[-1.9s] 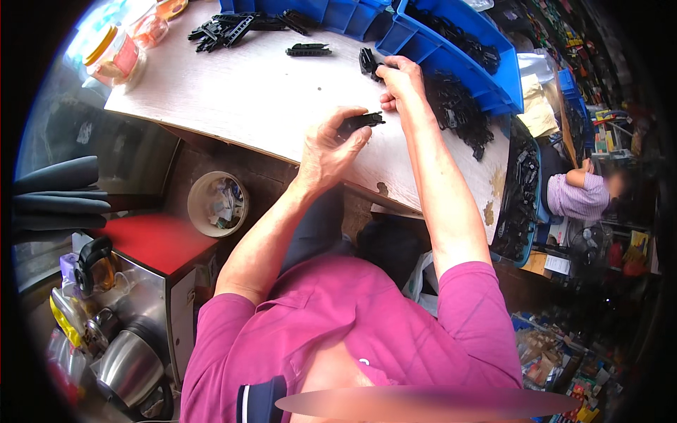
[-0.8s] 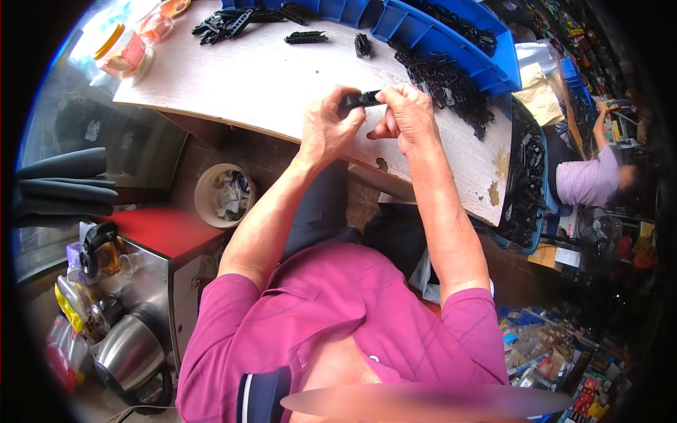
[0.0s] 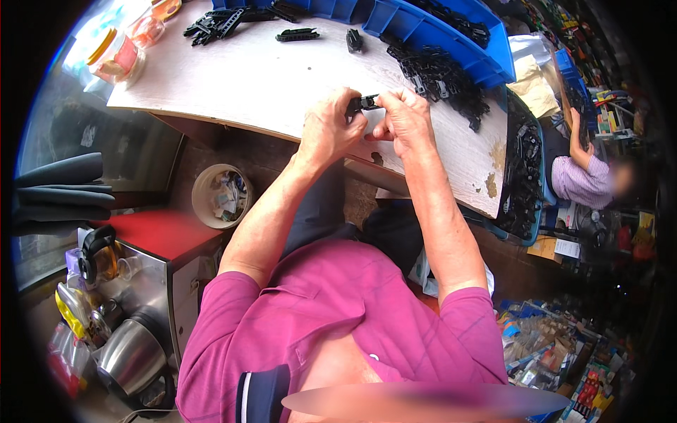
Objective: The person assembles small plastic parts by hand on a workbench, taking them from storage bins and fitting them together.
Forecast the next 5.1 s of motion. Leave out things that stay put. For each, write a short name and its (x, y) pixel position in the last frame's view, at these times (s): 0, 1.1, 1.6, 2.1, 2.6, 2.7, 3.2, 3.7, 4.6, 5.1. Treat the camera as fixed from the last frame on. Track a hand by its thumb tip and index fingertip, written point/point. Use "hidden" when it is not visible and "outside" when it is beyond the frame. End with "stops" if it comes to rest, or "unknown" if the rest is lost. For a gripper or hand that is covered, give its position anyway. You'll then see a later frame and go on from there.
black plastic housing: (359, 105) (360, 108) (358, 106) (357, 107) (351, 107) (349, 107) (376, 115) (467, 128) hidden hidden
left hand: (359, 115)/(358, 99) (358, 116)/(360, 101) (359, 114)/(361, 101) (360, 115)/(361, 102) (367, 106)/(360, 103) (364, 105)/(358, 102) (370, 105)/(369, 112) (383, 114)/(383, 105) (410, 92)/(411, 84) (413, 103)/(417, 99)
right hand: (378, 94)/(384, 102) (383, 97)/(384, 106) (382, 98)/(388, 107) (381, 97)/(386, 107) (375, 103)/(381, 111) (379, 104)/(382, 114) (392, 103)/(378, 122) (486, 135)/(470, 151) (460, 127)/(456, 134) (435, 112)/(433, 113)

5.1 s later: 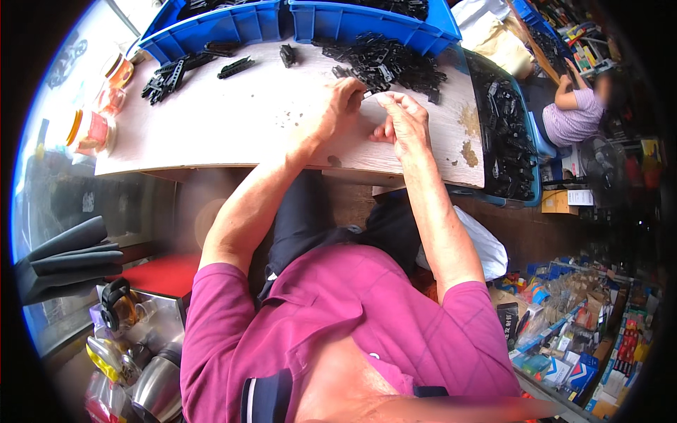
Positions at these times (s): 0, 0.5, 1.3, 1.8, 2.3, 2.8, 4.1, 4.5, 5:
black plastic housing: (236, 68) (236, 68) (259, 75) (318, 101) (331, 111) (329, 114) (272, 100) (266, 98) (266, 99)
small black plastic insert: (366, 94) (359, 98) (366, 108) (356, 97) (349, 105) hidden hidden hidden hidden
black plastic clip: (288, 55) (288, 55) (288, 55) (288, 55) (288, 55) (288, 55) (297, 60) (318, 69) (326, 81)
left hand: (358, 96)/(361, 90) (354, 89)/(356, 93) (252, 79)/(245, 76) (320, 109)/(314, 97) (338, 119)/(337, 106) (343, 113)/(343, 105) (285, 105)/(276, 93) (279, 103)/(270, 91) (278, 104)/(270, 92)
right hand: (382, 97)/(382, 99) (369, 100)/(369, 98) (377, 101)/(376, 106) (369, 93)/(368, 98) (362, 98)/(363, 103) (353, 104)/(357, 109) (302, 55)/(310, 61) (322, 60)/(332, 67) (323, 78)/(330, 84)

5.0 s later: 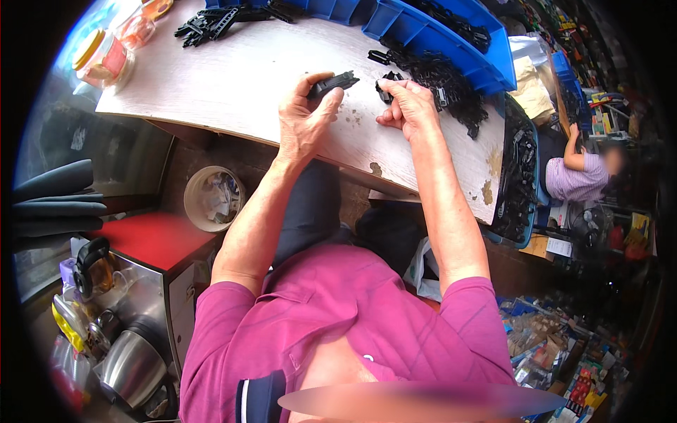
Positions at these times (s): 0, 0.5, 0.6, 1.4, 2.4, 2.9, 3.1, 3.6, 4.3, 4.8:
black plastic housing: (333, 84) (335, 85) (335, 85) (338, 86) (356, 87) (364, 103) (373, 110) (376, 111) (388, 124) hidden
black plastic clip: (388, 85) (387, 84) (387, 84) (375, 85) (376, 101) (402, 99) (391, 104) (391, 113) hidden hidden
left hand: (341, 92)/(333, 76) (343, 93)/(335, 76) (343, 93)/(335, 76) (344, 97)/(338, 82) (364, 95)/(356, 80) (370, 112)/(366, 95) (377, 119)/(373, 104) (378, 110)/(375, 108) (392, 104)/(384, 95) (397, 81)/(385, 72)
right hand: (384, 81)/(387, 88) (392, 81)/(396, 88) (393, 81)/(397, 88) (381, 74)/(387, 84) (385, 96)/(381, 103) (415, 93)/(406, 101) (404, 97)/(395, 103) (398, 108)/(391, 112) (419, 127)/(407, 140) (532, 170)/(517, 172)

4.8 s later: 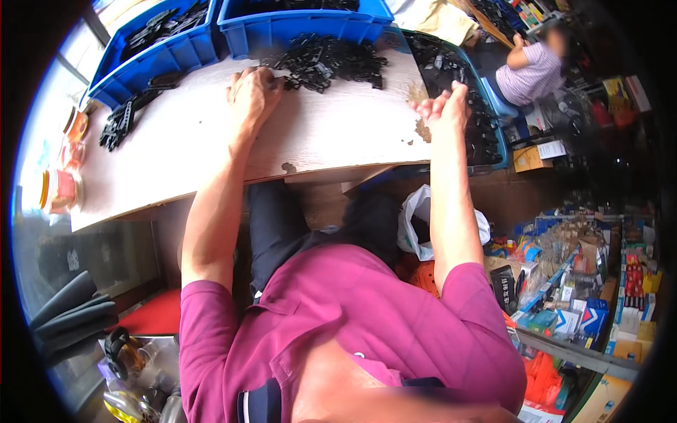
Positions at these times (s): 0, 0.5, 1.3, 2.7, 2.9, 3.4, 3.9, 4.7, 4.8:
black plastic clip: (263, 104) (263, 104) (263, 104) (263, 104) (263, 104) (263, 104) (263, 104) (273, 117) (277, 130)
small black plastic insert: hidden (261, 87) (307, 113) (309, 115) (307, 111) (292, 125) hidden hidden hidden
black plastic housing: hidden hidden hidden (201, 115) (248, 123) (279, 130) (273, 136) (247, 113) (260, 112)
left hand: (280, 82)/(268, 80) (274, 72)/(269, 75) (166, 82)/(161, 75) (205, 123)/(198, 115) (252, 129)/(245, 118) (283, 140)/(283, 123) (277, 133)/(277, 130) (256, 119)/(247, 106) (264, 118)/(255, 104)
right hand: (455, 83)/(442, 94) (363, 86)/(361, 95) (324, 105)/(325, 114) (322, 108)/(323, 117) (324, 104)/(322, 112) (301, 117)/(304, 122) (290, 123)/(297, 123) (274, 115)/(282, 126) (277, 118)/(280, 134)

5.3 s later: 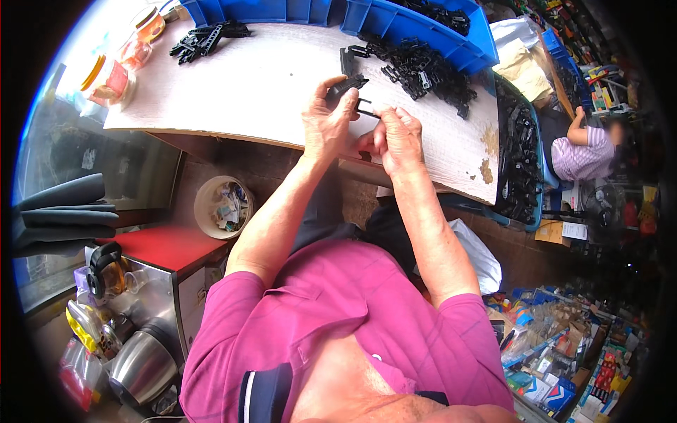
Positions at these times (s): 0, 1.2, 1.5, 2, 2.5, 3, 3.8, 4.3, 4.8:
black plastic clip: (366, 108) (382, 114) hidden hidden hidden hidden hidden hidden hidden
black plastic housing: (345, 88) (369, 113) (393, 119) hidden hidden hidden hidden hidden hidden
black plastic housing: (347, 61) (347, 61) (347, 61) (347, 61) (347, 61) (344, 60) (332, 99) (325, 115) (386, 119)
small black plastic insert: hidden hidden hidden hidden (417, 119) (415, 130) (418, 133) (417, 132) (415, 122)
left hand: (357, 94)/(349, 81) (369, 105)/(368, 109) (389, 107)/(388, 110) (380, 80)/(382, 74) (416, 107)/(414, 114) (342, 57)/(344, 45) (331, 84)/(319, 82) (319, 123)/(314, 114) (387, 126)/(384, 114)
right hand: (380, 105)/(376, 114) (393, 107)/(384, 120) (413, 112)/(401, 128) (533, 144)/(518, 146) (431, 121)/(428, 120) (428, 125)/(426, 132) (431, 126)/(428, 135) (431, 126)/(428, 134) (429, 119)/(427, 128)

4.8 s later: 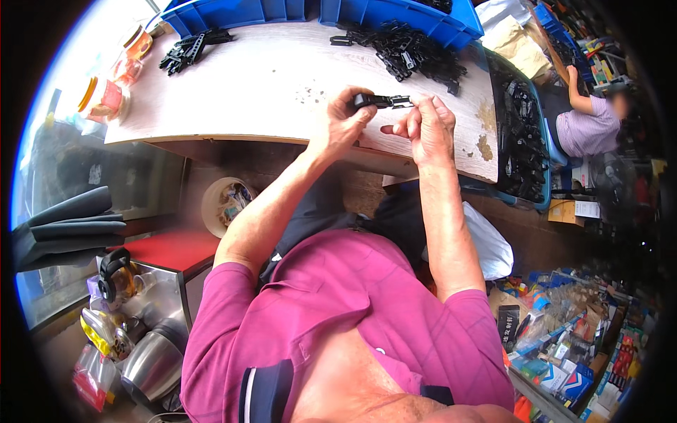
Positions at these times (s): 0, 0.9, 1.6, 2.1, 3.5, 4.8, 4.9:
black plastic housing: (371, 102) (375, 108) (308, 78) (303, 76) (335, 85) (353, 95) (360, 94)
small black plastic insert: (401, 102) (387, 107) hidden hidden hidden hidden hidden
black plastic clip: (341, 40) (341, 40) (341, 40) (340, 42) (364, 76) (363, 95) (371, 94)
left hand: (373, 109)/(370, 98) (376, 117)/(380, 97) (320, 83)/(313, 76) (317, 83)/(309, 72) (340, 93)/(337, 81) (351, 91)/(351, 94) (354, 85)/(355, 85)
right hand: (415, 97)/(414, 107) (397, 100)/(397, 105) (358, 66)/(367, 62) (344, 45)/(350, 44) (380, 67)/(372, 76) (373, 84)/(363, 103) (382, 86)/(372, 105)

